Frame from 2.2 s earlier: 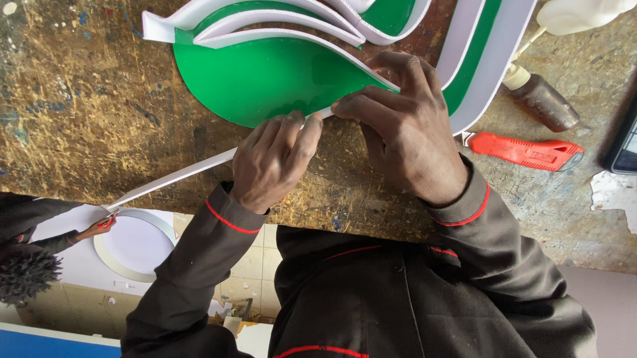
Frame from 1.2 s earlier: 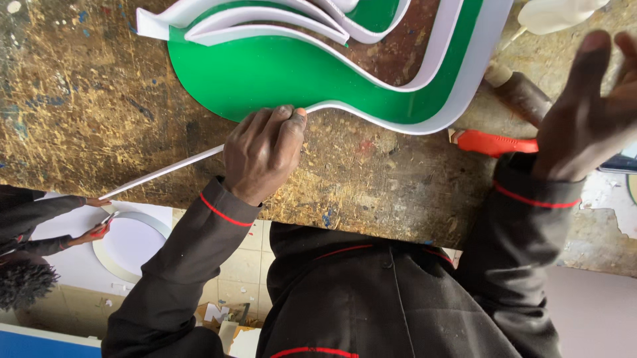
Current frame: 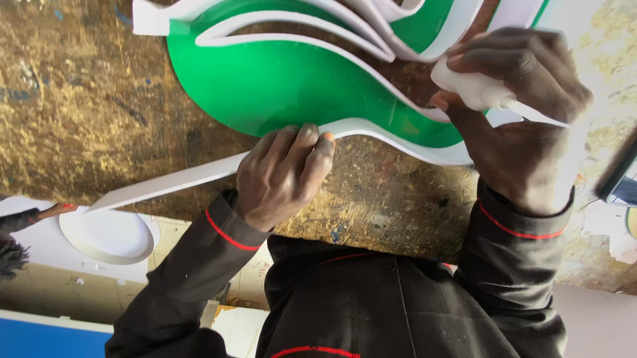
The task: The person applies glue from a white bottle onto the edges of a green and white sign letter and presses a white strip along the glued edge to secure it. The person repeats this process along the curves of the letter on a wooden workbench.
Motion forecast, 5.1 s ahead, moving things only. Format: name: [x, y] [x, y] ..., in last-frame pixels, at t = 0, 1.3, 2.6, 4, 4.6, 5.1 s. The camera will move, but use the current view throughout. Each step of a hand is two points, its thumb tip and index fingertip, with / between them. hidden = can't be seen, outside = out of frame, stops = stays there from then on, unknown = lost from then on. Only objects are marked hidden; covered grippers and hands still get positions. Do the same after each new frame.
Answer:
green and white sign letter: [338, 87] [321, 86] [334, 90] [344, 89] stops
long white strip: [209, 172] [196, 180] [197, 187] [198, 194] [202, 180] [207, 151]
white glue bottle: [476, 85] [434, 86] [448, 85] hidden [585, 76] [463, 88]
right hand: [427, 84]/[451, 66] [370, 130]/[366, 88] [371, 116]/[375, 119] unknown

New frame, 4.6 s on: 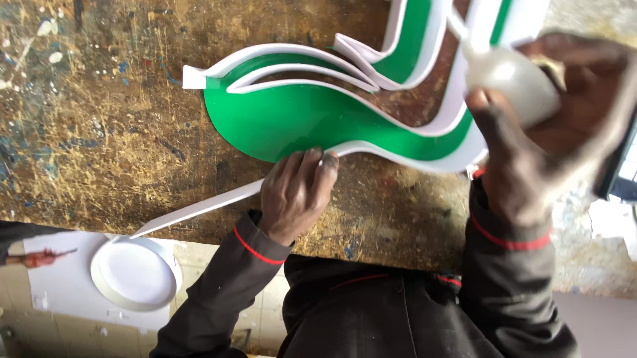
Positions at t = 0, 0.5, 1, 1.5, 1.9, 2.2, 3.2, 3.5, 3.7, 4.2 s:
long white strip: [229, 197] [233, 173] [234, 158] [237, 157] [237, 161] [238, 162] [241, 162] [236, 155] [238, 157] [235, 175]
white glue bottle: [513, 85] [422, 92] [364, 102] [358, 101] [350, 103] [340, 105] [378, 103] [392, 104] [375, 107] [535, 117]
left hand: [331, 156]/[330, 161] [328, 157]/[327, 154] [325, 157]/[321, 136] [321, 159]/[317, 139] [322, 165]/[318, 147] [323, 167]/[316, 148] [320, 167]/[322, 151] [310, 164]/[321, 143] [315, 161]/[320, 143] [322, 156]/[323, 139]
right hand: [480, 93]/[541, 57] [429, 111]/[448, 61] [356, 116]/[367, 94] [345, 114]/[358, 94] [335, 116]/[349, 98] [327, 117]/[340, 99] [366, 115]/[386, 94] [378, 114]/[403, 93] [364, 119]/[386, 96] [553, 125]/[538, 119]

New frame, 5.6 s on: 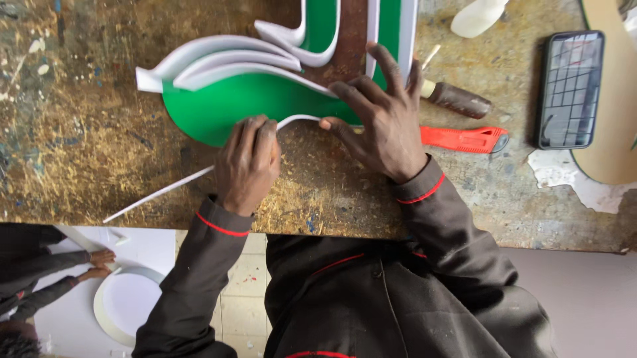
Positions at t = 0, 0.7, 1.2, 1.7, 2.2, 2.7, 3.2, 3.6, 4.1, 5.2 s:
green and white sign letter: [304, 94] [290, 90] [284, 96] [280, 99] [277, 98] stops
long white strip: [189, 179] [205, 200] [161, 183] [161, 183] [163, 174] [128, 165] [128, 132] [145, 122] stops
left hand: [270, 127]/[275, 126] [272, 143]/[285, 125] [227, 168]/[241, 155] [229, 165]/[241, 154] [235, 163]/[242, 157] [186, 168]/[213, 153] [175, 130]/[177, 132] [201, 148]/[211, 143] [204, 150]/[215, 155] [204, 149]/[216, 156]
right hand: [321, 120]/[332, 87] [293, 116]/[289, 118] [297, 114]/[282, 123] [292, 123]/[270, 125] [281, 115]/[277, 127] stops

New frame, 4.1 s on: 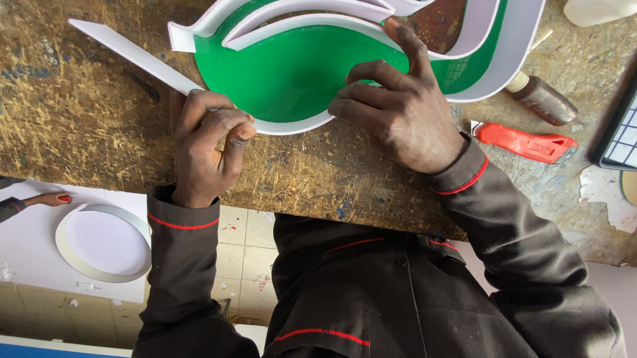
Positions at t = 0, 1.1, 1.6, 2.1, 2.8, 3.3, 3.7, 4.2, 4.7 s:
green and white sign letter: [336, 56] [337, 57] [409, 68] [460, 52] [416, 55] [416, 55] [416, 55] [416, 55] [425, 40]
long white strip: [169, 76] [169, 73] [236, 101] [251, 120] [225, 99] [234, 107] [236, 107] [235, 116] [233, 120]
left hand: [245, 125]/[250, 127] [245, 123]/[251, 128] [299, 143]/[301, 148] [335, 167]/[319, 151] [310, 133]/[294, 129] [325, 149]/[308, 144] [330, 151]/[312, 144] [332, 156]/[315, 148] [330, 157]/[310, 149]
right hand: [346, 92]/[333, 103] [349, 93]/[333, 102] [400, 131]/[396, 128] [437, 143]/[428, 129] outside outside outside [630, 112]/outside [593, 61]/[615, 14]

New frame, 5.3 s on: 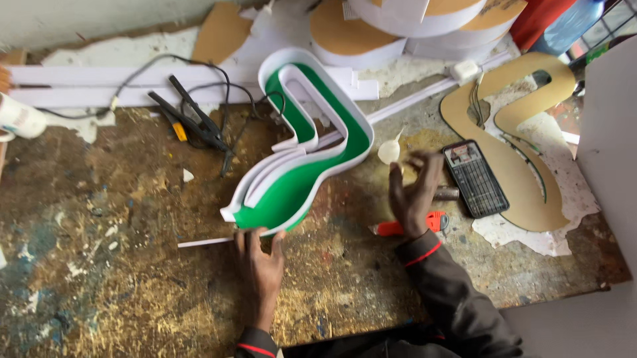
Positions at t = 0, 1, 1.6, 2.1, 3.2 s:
long white strip: [217, 242] [246, 240] [239, 228] [237, 230] [238, 225]
white glue bottle: [389, 151] [330, 167] [307, 183] stops
left hand: [283, 233]/[268, 234] [292, 238]/[285, 237] [287, 231]/[280, 232] stops
right hand: [394, 163]/[406, 153] [323, 179]/[323, 161] [305, 199]/[310, 182] stops

